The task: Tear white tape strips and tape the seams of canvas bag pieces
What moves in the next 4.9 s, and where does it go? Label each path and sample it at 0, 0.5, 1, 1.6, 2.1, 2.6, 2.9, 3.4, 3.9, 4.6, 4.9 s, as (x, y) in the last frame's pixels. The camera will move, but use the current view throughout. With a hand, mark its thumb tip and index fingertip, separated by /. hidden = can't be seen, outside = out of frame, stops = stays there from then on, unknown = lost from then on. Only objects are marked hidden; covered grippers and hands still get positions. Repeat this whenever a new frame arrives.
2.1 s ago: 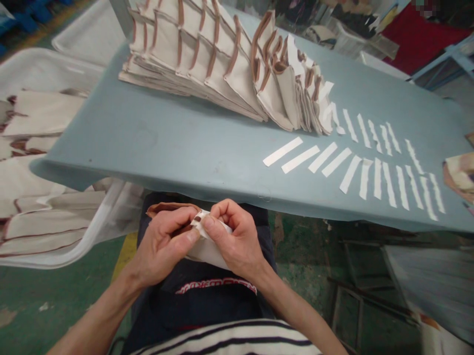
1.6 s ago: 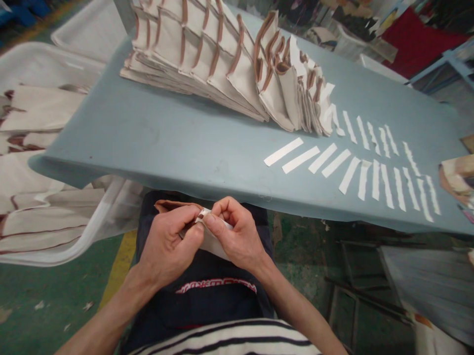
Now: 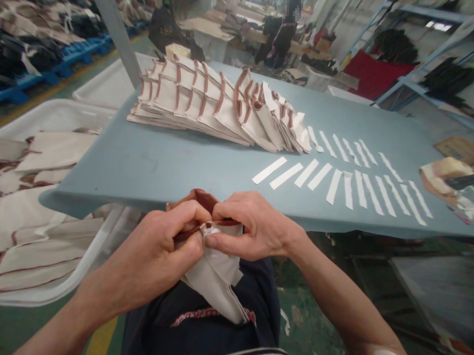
cream canvas bag piece with brown lining: (210, 261) (208, 252) (199, 261) (204, 270) (203, 257) (205, 258) (204, 263) (199, 269) (200, 277) (198, 271) (200, 268)
left hand: (198, 234)/(209, 237) (195, 223)/(206, 226) (183, 242)/(211, 237) (192, 256)/(211, 247) (193, 223)/(198, 252) (214, 226)/(189, 244) (218, 235)/(186, 255) (199, 248)/(183, 266) (205, 257)/(175, 281) unknown
right hand: (202, 240)/(230, 237) (201, 228)/(223, 227) (199, 239)/(209, 243) (197, 243)/(218, 248) (205, 242)/(225, 247) (211, 239)/(228, 245) (216, 242)/(224, 252) (204, 244)/(213, 255) (201, 269)/(218, 246) (207, 256)/(216, 239) (182, 260)/(225, 246)

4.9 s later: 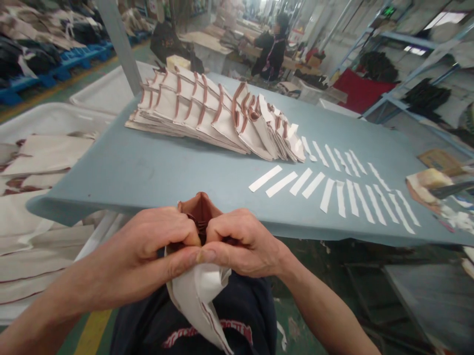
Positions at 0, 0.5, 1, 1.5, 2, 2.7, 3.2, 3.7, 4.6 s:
cream canvas bag piece with brown lining: (199, 280) (206, 269) (208, 271) (212, 283) (199, 289) (199, 288) (189, 292) (195, 296) (197, 293)
left hand: (209, 245)/(181, 266) (195, 191)/(198, 227) (219, 227)/(207, 246) (205, 232)/(204, 244) unknown
right hand: (182, 273)/(224, 257) (241, 202)/(259, 216) (236, 209)/(236, 212) (216, 228)/(223, 231) (207, 229)/(207, 233) (197, 232)/(206, 233) (183, 246)/(211, 234) (189, 243)/(207, 239) (202, 246)/(200, 241)

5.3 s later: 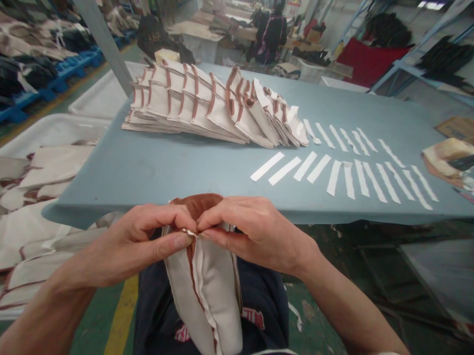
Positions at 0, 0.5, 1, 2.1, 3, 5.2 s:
cream canvas bag piece with brown lining: (205, 278) (208, 286) (210, 285) (211, 281) (213, 284) (206, 273)
right hand: (198, 233)/(198, 236) (202, 244)/(204, 245) (212, 231)/(214, 242) (216, 247)/(212, 247) (220, 241)/(220, 252) (200, 226)/(200, 226)

